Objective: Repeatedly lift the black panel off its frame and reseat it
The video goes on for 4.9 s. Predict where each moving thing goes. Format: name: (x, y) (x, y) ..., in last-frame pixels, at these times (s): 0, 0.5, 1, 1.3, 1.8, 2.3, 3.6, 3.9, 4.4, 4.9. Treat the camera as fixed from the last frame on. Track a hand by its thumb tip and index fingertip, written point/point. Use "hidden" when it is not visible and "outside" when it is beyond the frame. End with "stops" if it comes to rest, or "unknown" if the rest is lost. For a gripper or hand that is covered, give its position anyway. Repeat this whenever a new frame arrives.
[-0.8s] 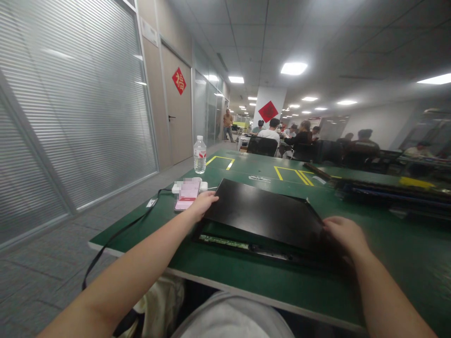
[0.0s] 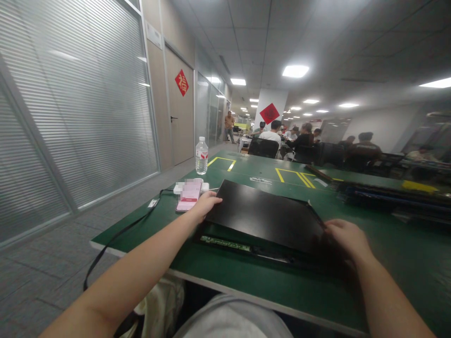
left hand: (226, 200)/(221, 198) (227, 202)/(223, 198) (226, 202)/(225, 197) (223, 201)/(225, 197) (223, 200)/(225, 191) (222, 204)/(223, 199) (219, 211)/(219, 209) (218, 206)/(220, 209) (223, 199)/(227, 193) (220, 204)/(226, 195)

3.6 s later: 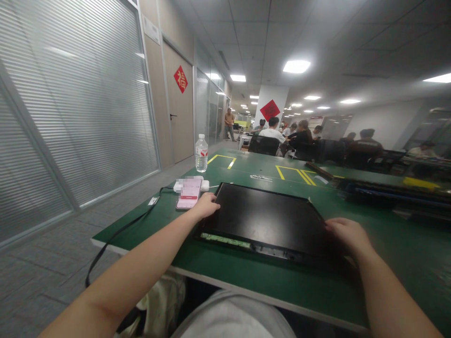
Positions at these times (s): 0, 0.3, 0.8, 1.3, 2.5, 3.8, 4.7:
left hand: (219, 208)/(219, 206) (219, 204)/(220, 206) (223, 197)/(227, 190) (220, 201)/(227, 193) (225, 198)/(226, 193) (220, 207)/(219, 207) (221, 208)/(222, 205)

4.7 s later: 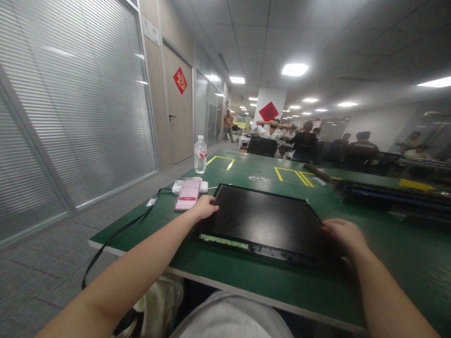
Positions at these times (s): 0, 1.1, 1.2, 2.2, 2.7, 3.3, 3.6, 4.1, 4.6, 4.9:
left hand: (219, 209)/(220, 206) (212, 208)/(220, 207) (214, 209)/(220, 207) (219, 210)/(218, 208) (222, 218)/(223, 199) (216, 235)/(230, 211) (214, 238)/(233, 212) (215, 236)/(236, 216) (220, 220)/(227, 208) (214, 208)/(217, 207)
right hand: (326, 224)/(323, 225) (326, 226)/(323, 225) (326, 226)/(323, 225) (327, 225)/(323, 225) (326, 226)/(322, 225) (319, 226)/(312, 220) (315, 229)/(308, 226) (316, 228)/(308, 226) (317, 225)/(311, 222) (324, 230)/(318, 226)

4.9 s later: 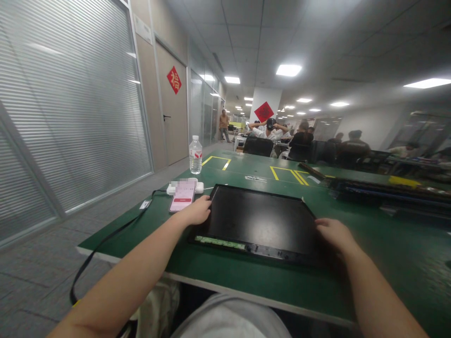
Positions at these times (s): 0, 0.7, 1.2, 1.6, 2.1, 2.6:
left hand: (209, 209)/(213, 208) (205, 208)/(213, 208) (205, 210)/(213, 206) (211, 206)/(217, 194) (214, 201)/(216, 189) (220, 202)/(217, 192)

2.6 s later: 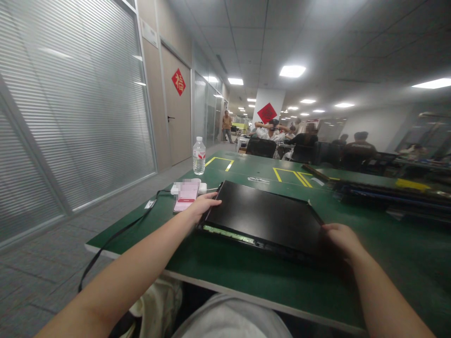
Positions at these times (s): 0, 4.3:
black flat display panel: (266, 215) (343, 210)
left hand: (223, 203)/(220, 193) (228, 223)/(228, 211)
right hand: (325, 234)/(319, 229) (369, 222)/(378, 225)

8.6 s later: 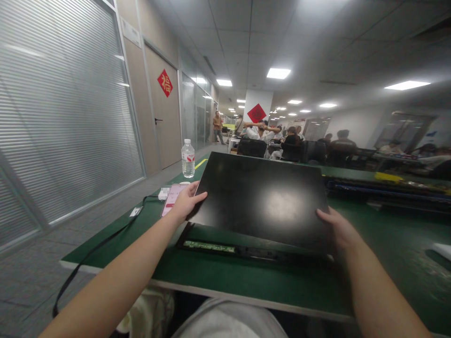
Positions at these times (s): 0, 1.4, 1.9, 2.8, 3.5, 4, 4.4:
black flat display panel: (259, 198) (259, 201) (258, 210) stops
left hand: (210, 194)/(206, 183) (212, 202)/(207, 192) (214, 205)/(208, 196) stops

